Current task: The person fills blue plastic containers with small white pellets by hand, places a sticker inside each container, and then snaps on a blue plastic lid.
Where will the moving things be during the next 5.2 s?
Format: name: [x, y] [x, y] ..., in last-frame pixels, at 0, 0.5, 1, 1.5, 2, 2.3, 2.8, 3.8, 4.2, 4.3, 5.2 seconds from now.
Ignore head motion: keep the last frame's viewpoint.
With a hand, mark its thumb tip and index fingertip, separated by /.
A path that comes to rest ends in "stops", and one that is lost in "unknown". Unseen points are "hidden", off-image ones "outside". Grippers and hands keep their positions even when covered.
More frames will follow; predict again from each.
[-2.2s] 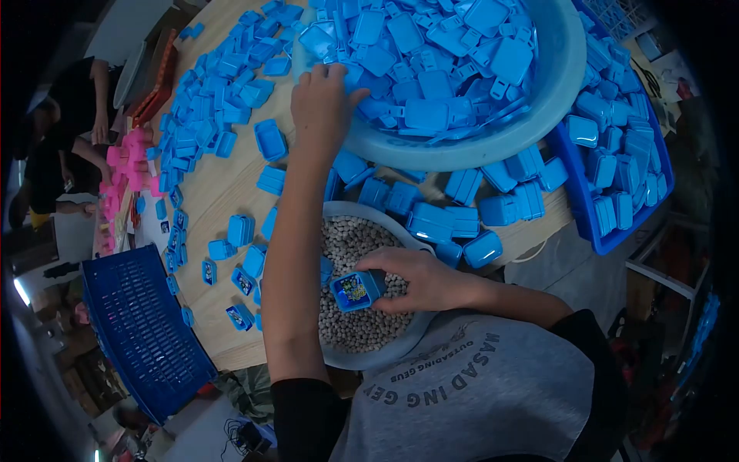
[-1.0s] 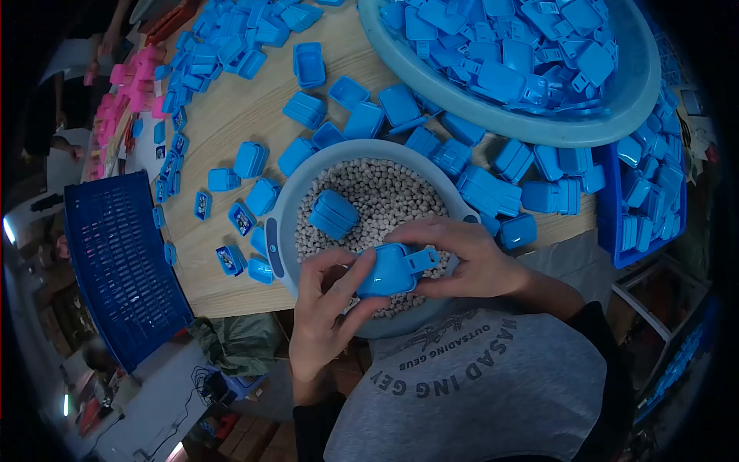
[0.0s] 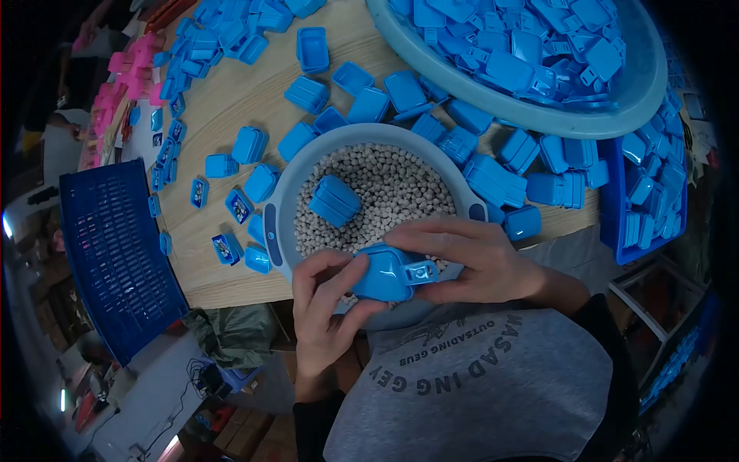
blue plastic container: [381, 267] [371, 256] [373, 265] [375, 268] [368, 273] [362, 273] [360, 272] [372, 259] [377, 262] [380, 264] [377, 285]
blue plastic lid with tab: [387, 275] [379, 266] [379, 278] [381, 273] [375, 282] [369, 289] [365, 291] [383, 269] [388, 269] [387, 268] [384, 295]
left hand: [387, 303]/[362, 258] [387, 291]/[357, 249] [389, 309]/[360, 262] [393, 305]/[363, 262] [384, 312]/[356, 268] [390, 306]/[361, 235] [390, 300]/[365, 242] [409, 287]/[355, 218] [410, 294]/[364, 220] [409, 295]/[362, 221] [404, 313]/[363, 254]
right hand: [420, 299]/[394, 239] [408, 285]/[383, 239] [411, 292]/[379, 242] [410, 295]/[380, 242] [411, 294]/[372, 251] [415, 299]/[370, 276] [406, 289]/[367, 271] [392, 255]/[366, 233] [394, 250]/[371, 227] [394, 249]/[371, 226] [407, 270]/[399, 256]

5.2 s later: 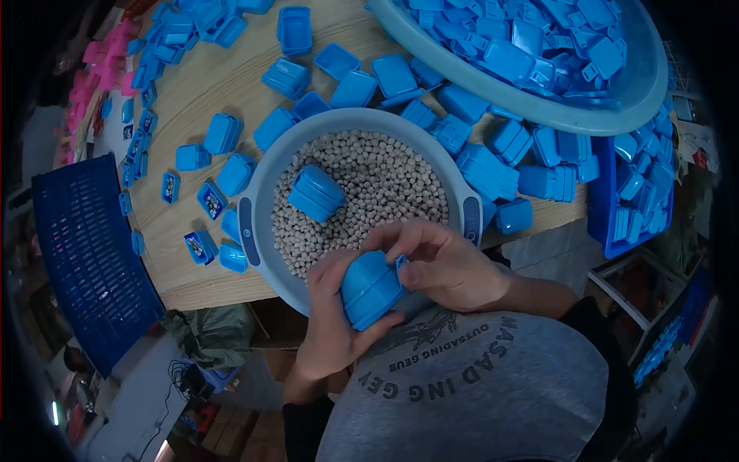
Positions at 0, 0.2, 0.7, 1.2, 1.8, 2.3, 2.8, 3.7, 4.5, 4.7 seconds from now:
blue plastic container: [371, 289] [385, 290] [389, 295] [373, 280] [330, 247] [334, 254] [352, 255] [375, 282] [392, 310] [394, 308]
blue plastic lid with tab: [379, 300] [392, 301] [395, 308] [377, 291] [327, 260] [330, 267] [353, 271] [378, 299] [398, 316] [400, 314]
left hand: [398, 316]/[354, 255] [406, 321]/[369, 254] [411, 325]/[380, 260] [403, 289]/[368, 245] [319, 258]/[295, 207] [379, 290]/[305, 220] [393, 282]/[333, 232] [428, 318]/[376, 275] [427, 319]/[390, 273] [430, 320]/[394, 267]
right hand: [405, 273]/[396, 257] [411, 271]/[408, 261] [407, 280]/[365, 238] [387, 260]/[364, 249] [377, 305]/[346, 229] [383, 301]/[365, 253] [393, 277]/[402, 252] [413, 274]/[414, 265] [410, 325]/[415, 311] [407, 312]/[403, 294]

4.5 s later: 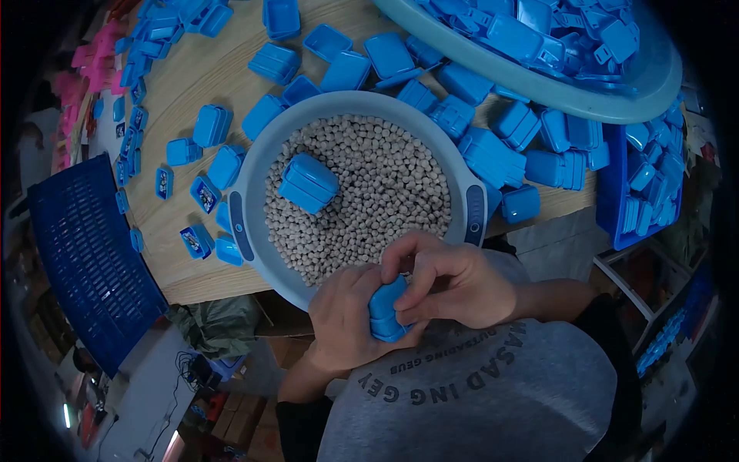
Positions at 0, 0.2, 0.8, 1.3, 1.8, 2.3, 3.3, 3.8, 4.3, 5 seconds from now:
blue plastic container: [389, 310] [392, 307] [417, 117] [413, 83] stops
blue plastic lid with tab: [395, 316] [397, 314] [415, 110] [415, 80] stops
blue plastic container: [299, 90] [299, 90] [299, 90] [299, 90] [299, 90] [268, 90] [352, 254] [364, 241] [357, 215] [327, 228]
left hand: [426, 318]/[386, 272] [429, 320]/[390, 265] [338, 230]/[306, 176] [217, 223]/[207, 215] [197, 236]/[193, 232] [198, 239]/[192, 228] [363, 296]/[331, 242] [346, 272]/[326, 233] [361, 267]/[366, 248] [329, 260]/[301, 227]
right hand: [407, 328]/[412, 315] [403, 316]/[399, 296] [425, 150]/[429, 93] [438, 119]/[441, 87] [314, 173]/[288, 149] [277, 76]/[279, 63] [373, 259]/[351, 219] [390, 268]/[363, 202] [377, 242]/[360, 186] [365, 131]/[336, 71]

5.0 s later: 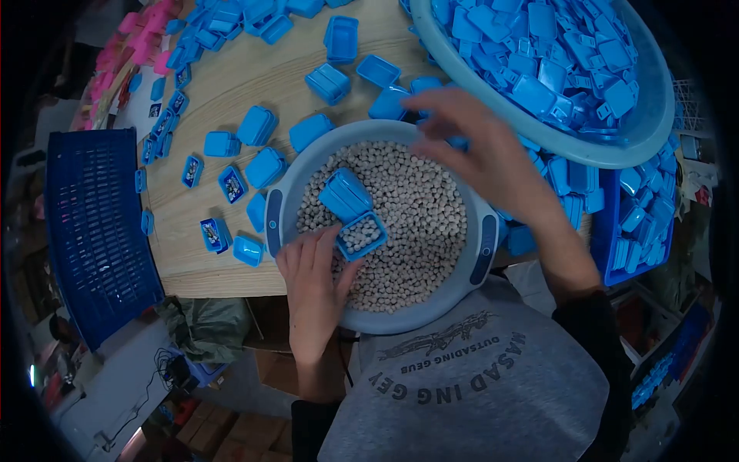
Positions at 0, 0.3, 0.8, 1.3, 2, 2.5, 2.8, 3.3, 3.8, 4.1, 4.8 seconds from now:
blue plastic container: [361, 236] [328, 232] stops
blue plastic container: [342, 38] [336, 50] [311, 166] [390, 229] [388, 248] [381, 260] [401, 246] [405, 235] [404, 230] [404, 235] [396, 262]
blue plastic container: hidden hidden [312, 170] [274, 124] [283, 129] stops
blue printed sticker packet: [147, 222] [147, 222] [147, 222] [147, 222] [151, 216] [197, 234] [202, 231] [202, 231] [202, 231] [198, 233] [379, 270]
left hand: [358, 265]/[341, 229] [324, 258]/[294, 222] [341, 206]/[269, 140] [258, 157]/[226, 139] [156, 218]/[144, 218] [208, 246]/[191, 234] [266, 269]/[250, 251] [357, 284]/[368, 254] [226, 248]/[208, 228] [208, 232]/[191, 220] [403, 300]/[365, 236]
right hand: [419, 154]/[406, 103] [343, 31]/[323, 24] [311, 148]/[313, 142] [407, 236]/[406, 232] [393, 244]/[383, 225] [407, 291]/[382, 236] [429, 273]/[411, 220] [433, 264]/[416, 210] [423, 266]/[410, 216] [421, 263]/[418, 201] [421, 279]/[404, 226]

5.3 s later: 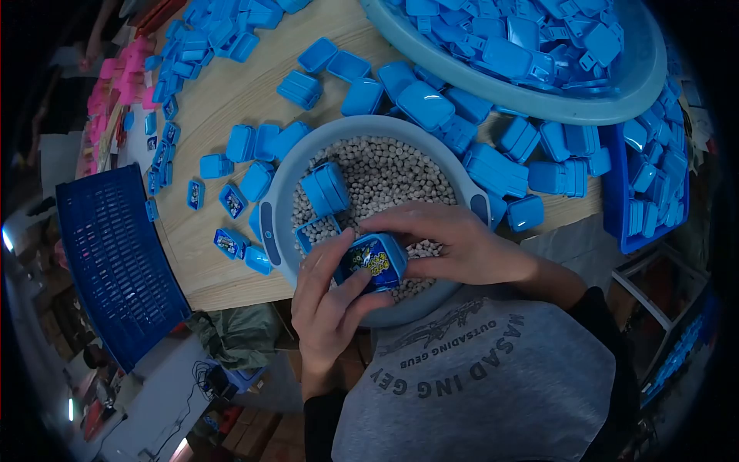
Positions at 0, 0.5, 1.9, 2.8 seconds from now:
blue plastic container: [374, 262] [407, 238] [408, 226] [402, 251]
blue printed sticker packet: [372, 263] [399, 240] [405, 227] [400, 250]
blue plastic lid with tab: hidden hidden [428, 274] [336, 288]
left hand: [394, 303]/[367, 272] [399, 263]/[393, 239] [417, 303]/[431, 249] [333, 313]/[334, 269]
right hand: [405, 278]/[367, 222] [432, 264]/[415, 200] [431, 259]/[415, 192] [436, 277]/[408, 216]

